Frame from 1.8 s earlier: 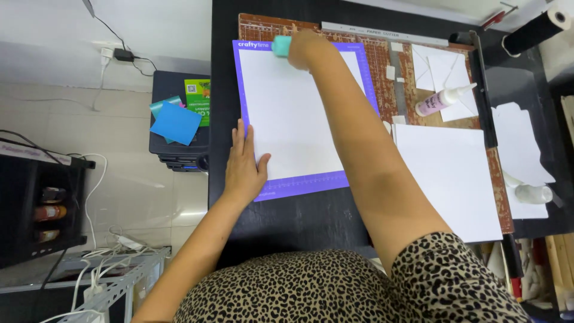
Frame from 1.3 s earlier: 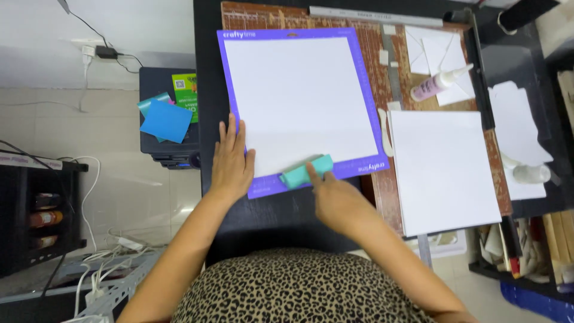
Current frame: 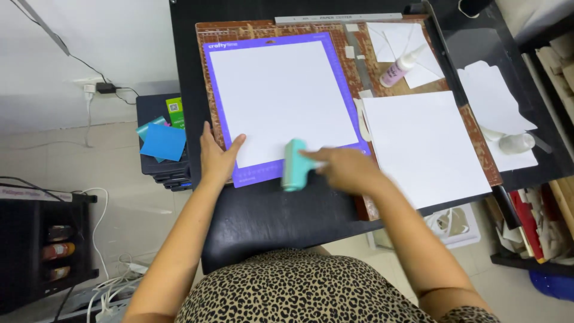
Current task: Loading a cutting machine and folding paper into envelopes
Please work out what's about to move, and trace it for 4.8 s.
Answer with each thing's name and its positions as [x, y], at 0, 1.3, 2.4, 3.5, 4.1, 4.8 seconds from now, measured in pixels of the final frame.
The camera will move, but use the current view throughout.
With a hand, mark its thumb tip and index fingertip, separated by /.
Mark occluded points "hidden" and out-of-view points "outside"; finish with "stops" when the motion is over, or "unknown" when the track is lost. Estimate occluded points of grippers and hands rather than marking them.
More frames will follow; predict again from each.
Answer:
purple cutting mat with white sheet: [283, 104] [246, 128] outside outside outside outside
teal roller with white handle: [297, 165] [346, 117] hidden hidden hidden hidden
left hand: [244, 139]/[206, 123] [219, 174]/[196, 171] outside outside outside outside
right hand: [323, 171]/[305, 153] [358, 129]/[357, 112] outside outside outside outside

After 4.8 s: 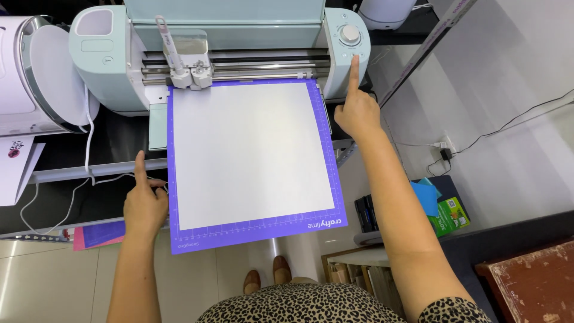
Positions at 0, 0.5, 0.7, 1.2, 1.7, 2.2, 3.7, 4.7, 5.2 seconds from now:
left hand: [155, 194]/[139, 152] [161, 194]/[138, 153] [164, 194]/[136, 155] [157, 192]/[135, 154] [160, 195]/[135, 154] [154, 195]/[136, 153] [156, 199]/[135, 154] [177, 186]/[168, 159] unknown
right hand: [346, 107]/[358, 59] [348, 109]/[357, 58] [348, 109]/[358, 58] [348, 110]/[358, 59] [351, 111]/[358, 57] [351, 110]/[358, 58] [351, 109]/[359, 58] [343, 313]/[341, 288] outside

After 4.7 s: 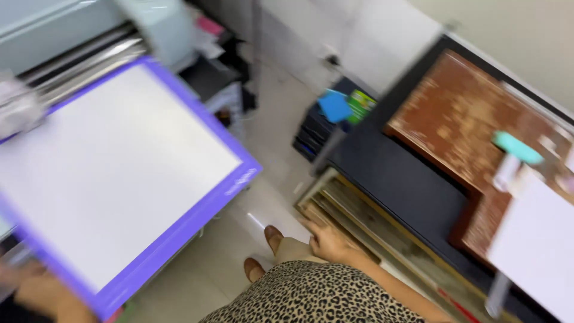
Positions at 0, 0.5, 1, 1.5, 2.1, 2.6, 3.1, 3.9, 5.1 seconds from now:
white die-cut envelope blank: hidden outside outside outside outside [573, 131] [436, 130] [439, 118] [443, 116]
right hand: [313, 241]/[300, 223] [419, 213]/[415, 198] outside outside outside outside [469, 168]/[481, 162] [444, 157]/[450, 148] [464, 139]/[470, 129]

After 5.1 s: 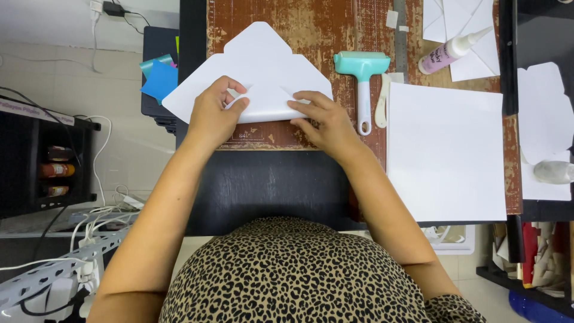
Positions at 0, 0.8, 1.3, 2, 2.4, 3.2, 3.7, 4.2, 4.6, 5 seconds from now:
white die-cut envelope blank: [256, 81] [264, 76] [264, 75] [267, 76] [224, 73] [230, 75] [231, 74] [239, 80] [245, 88] [242, 102]
cream bone folder: [382, 101] [382, 101] [382, 101] [382, 101] [382, 94] [294, 56] [286, 119] [331, 109] [338, 116] [338, 116]
left hand: [241, 100]/[242, 92] [290, 112]/[288, 107] [294, 115]/[288, 117] [255, 107]/[252, 113] [256, 120]/[257, 117] [290, 103]/[286, 74] [288, 97]/[285, 70] [189, 49]/[167, 22] [196, 123]/[187, 118] [249, 162]/[251, 147]
right hand: [291, 119]/[288, 104] [298, 114]/[299, 112] [297, 114]/[295, 115] [315, 95]/[316, 95] [375, 102]/[383, 88] [297, 76]/[297, 54] [296, 141]/[291, 116] [335, 126]/[334, 108] [244, 151]/[242, 118] [265, 134]/[268, 134]

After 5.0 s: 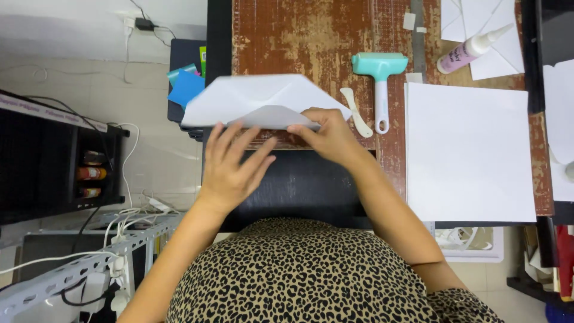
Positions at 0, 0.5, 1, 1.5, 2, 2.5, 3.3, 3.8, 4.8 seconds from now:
white die-cut envelope blank: [265, 101] [286, 102] [287, 107] [292, 108] [290, 93] [296, 89] [298, 89] [290, 90] [266, 76]
cream bone folder: [357, 113] [357, 113] [357, 113] [357, 113] [357, 113] [357, 113] [357, 113] [354, 108] [349, 98]
left hand: [273, 156]/[275, 140] [285, 139]/[315, 83] [279, 144]/[304, 94] [285, 133]/[300, 81] [288, 115]/[287, 87] [297, 113]/[294, 96] [280, 109]/[277, 103] [286, 111]/[280, 114] [254, 125]/[252, 122]
right hand: [287, 131]/[289, 131] [308, 122]/[314, 86] [306, 126]/[302, 91] [310, 124]/[310, 92] [312, 104]/[314, 92] [310, 103]/[312, 99] [320, 97]/[320, 95] [307, 102]/[311, 104] [350, 110]/[352, 102]

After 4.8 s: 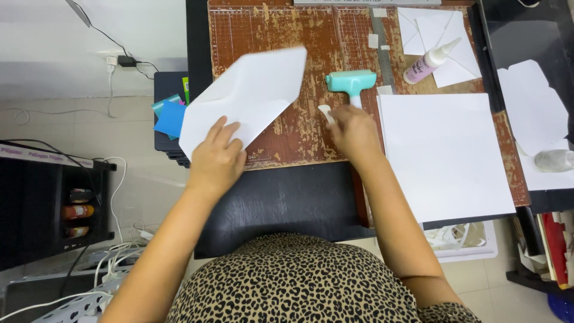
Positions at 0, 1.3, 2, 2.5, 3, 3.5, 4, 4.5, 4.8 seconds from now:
white die-cut envelope blank: [247, 100] [244, 100] [246, 109] [257, 126] [270, 131] [285, 151] [295, 149] [293, 141] [304, 148]
cream bone folder: [327, 114] [292, 121] [341, 121] [341, 121] [341, 121] [341, 121] [341, 121] [341, 121] hidden
left hand: [240, 147]/[238, 144] [288, 122]/[282, 98] [241, 192]/[237, 136] [232, 140]/[233, 137] [304, 163]/[296, 93] [297, 151]/[292, 129] [293, 146]/[293, 137] [281, 145]/[281, 120] [307, 133]/[304, 114]
right hand: [330, 125]/[331, 116] [300, 158]/[293, 139] [298, 153]/[296, 122] [290, 139]/[289, 133] [306, 144]/[300, 136] [306, 137]/[319, 137] [309, 138]/[311, 129] [334, 115]/[337, 115] [330, 112]/[334, 115]

